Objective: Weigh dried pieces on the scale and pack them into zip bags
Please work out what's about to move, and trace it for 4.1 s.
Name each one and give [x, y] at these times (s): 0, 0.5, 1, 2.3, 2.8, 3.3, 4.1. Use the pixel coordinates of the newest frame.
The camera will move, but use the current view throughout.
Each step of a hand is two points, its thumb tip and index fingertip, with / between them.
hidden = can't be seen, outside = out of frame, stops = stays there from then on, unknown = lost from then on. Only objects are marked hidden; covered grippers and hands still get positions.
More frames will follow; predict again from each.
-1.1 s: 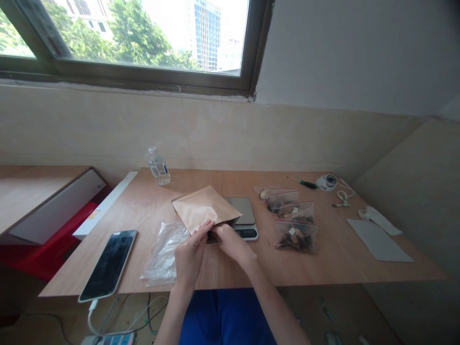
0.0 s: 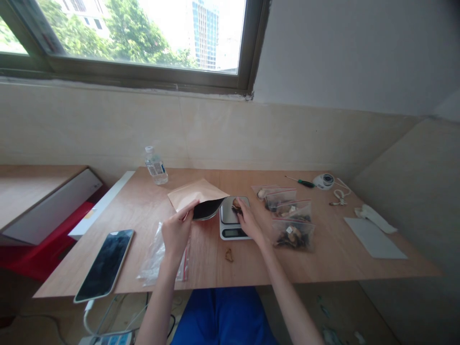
brown paper pouch with red label: [198, 199] [198, 200] [197, 201] [200, 206] [201, 209] [201, 208] [198, 204]
left hand: [192, 208]/[196, 201] [190, 210]/[194, 202] [190, 211]/[195, 203] [195, 225]/[196, 217] [195, 230]/[198, 221] [194, 228]/[196, 220] [188, 219]/[188, 213]
right hand: [239, 214]/[236, 199] [244, 221]/[237, 212] [227, 252]/[220, 248] unknown

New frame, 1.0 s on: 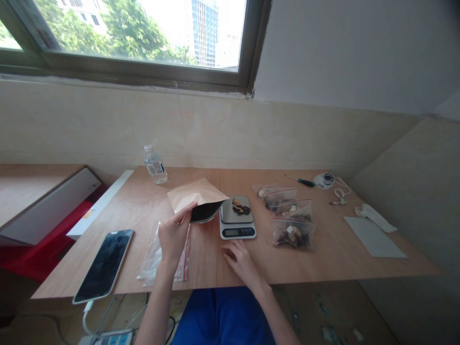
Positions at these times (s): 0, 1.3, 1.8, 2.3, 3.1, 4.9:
left hand: [190, 211]/[195, 203] [195, 225]/[196, 217] [195, 230]/[198, 221] [194, 228]/[196, 220] [188, 219]/[189, 213] [192, 230]/[194, 222]

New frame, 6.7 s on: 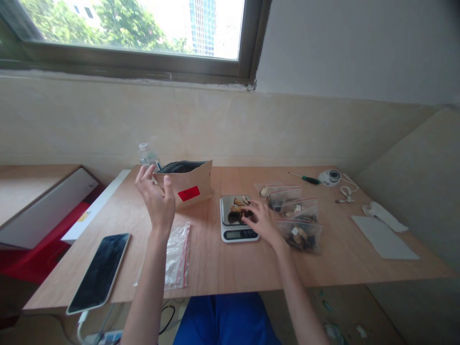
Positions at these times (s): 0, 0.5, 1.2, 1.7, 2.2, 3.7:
clear zip bag with red seal: [172, 255] [172, 255] [172, 255] [171, 247] [197, 243] [187, 259]
left hand: [168, 178]/[155, 165] [172, 219]/[161, 208] [168, 246]/[166, 238] [183, 253]/[181, 250] [200, 265]/[199, 261] [168, 163]/[163, 161]
right hand: [245, 216]/[243, 208] [247, 222]/[246, 211] [255, 219]/[255, 214] [238, 255]/[229, 253] [203, 260]/[200, 254] [249, 216]/[248, 212]

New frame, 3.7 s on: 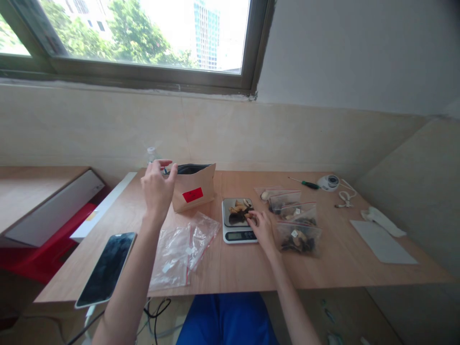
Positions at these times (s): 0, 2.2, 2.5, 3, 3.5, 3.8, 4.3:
brown paper pouch with red label: [191, 188] [199, 210] [195, 205] [188, 186] stops
clear zip bag with red seal: [201, 237] [201, 237] [201, 237] [201, 237] [202, 233] [212, 231] [204, 247]
left hand: [176, 166]/[172, 164] [194, 226]/[198, 217] [185, 209]/[186, 203] [174, 190]/[163, 180] [205, 244]/[206, 245] [204, 244]/[206, 240] [189, 252]/[193, 241]

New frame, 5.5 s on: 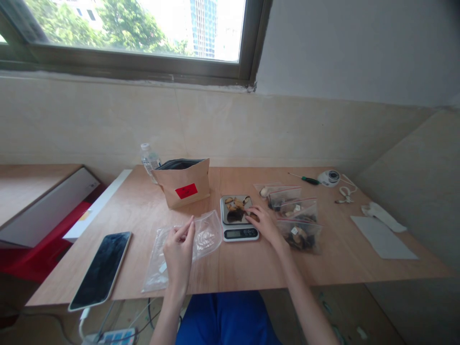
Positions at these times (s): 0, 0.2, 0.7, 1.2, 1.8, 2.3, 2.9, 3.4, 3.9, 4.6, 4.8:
bunch of brown dried pieces: [236, 211] [236, 211] [236, 211] [235, 210] [235, 209] [206, 234] stops
left hand: [195, 224]/[193, 218] [197, 221]/[196, 218] [199, 220]/[201, 218] [200, 220]/[203, 222] [202, 221]/[207, 223] [197, 223]/[205, 230] [197, 224]/[199, 220] [199, 224]/[199, 218] [200, 224]/[201, 219] [196, 224]/[196, 218] [197, 224]/[195, 217]
right hand: [248, 215]/[245, 211] [255, 212]/[249, 211] [222, 215]/[219, 202] [233, 215]/[231, 207] [234, 205]/[233, 201] [229, 205]/[230, 195] [236, 209]/[232, 205] [241, 210]/[235, 209] [233, 207]/[229, 205] [230, 208]/[225, 206] [232, 205]/[228, 202]

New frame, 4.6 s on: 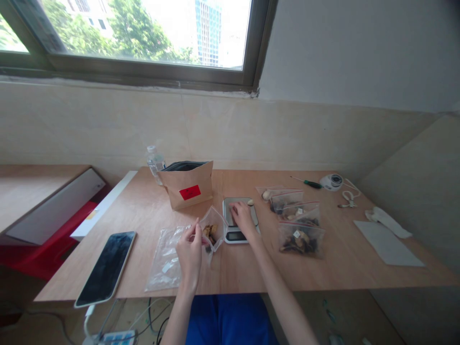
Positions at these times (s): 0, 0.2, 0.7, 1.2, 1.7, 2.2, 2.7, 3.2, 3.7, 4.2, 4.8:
clear zip bag with red seal: [212, 232] [212, 233] [211, 233] [214, 232] [215, 233] [229, 234] [229, 247] [236, 253] [229, 247] stops
bunch of brown dried pieces: [210, 234] [210, 234] [209, 235] [211, 234] [214, 236] [233, 238] [232, 253] [239, 261] [229, 255] [232, 253] [234, 255]
pale dried slice: [250, 202] [250, 202] [246, 202] [232, 208] hidden hidden hidden hidden hidden hidden hidden
left hand: [199, 225]/[199, 219] [200, 224]/[198, 218] [199, 225]/[199, 219] [202, 225]/[203, 220] [200, 226]/[201, 221] [211, 229]/[210, 218] [207, 229]/[212, 231] [212, 231]/[214, 243] [208, 230]/[211, 229] [204, 229]/[207, 229] [204, 231]/[203, 235]
right hand: [232, 210]/[228, 208] [235, 207]/[230, 204] [245, 204]/[241, 199] [235, 209]/[231, 203] [230, 233]/[234, 215] [244, 228]/[243, 215] [251, 227]/[246, 228] [262, 229]/[255, 233] [252, 231]/[246, 230] [258, 229]/[253, 228] [261, 230]/[256, 229]

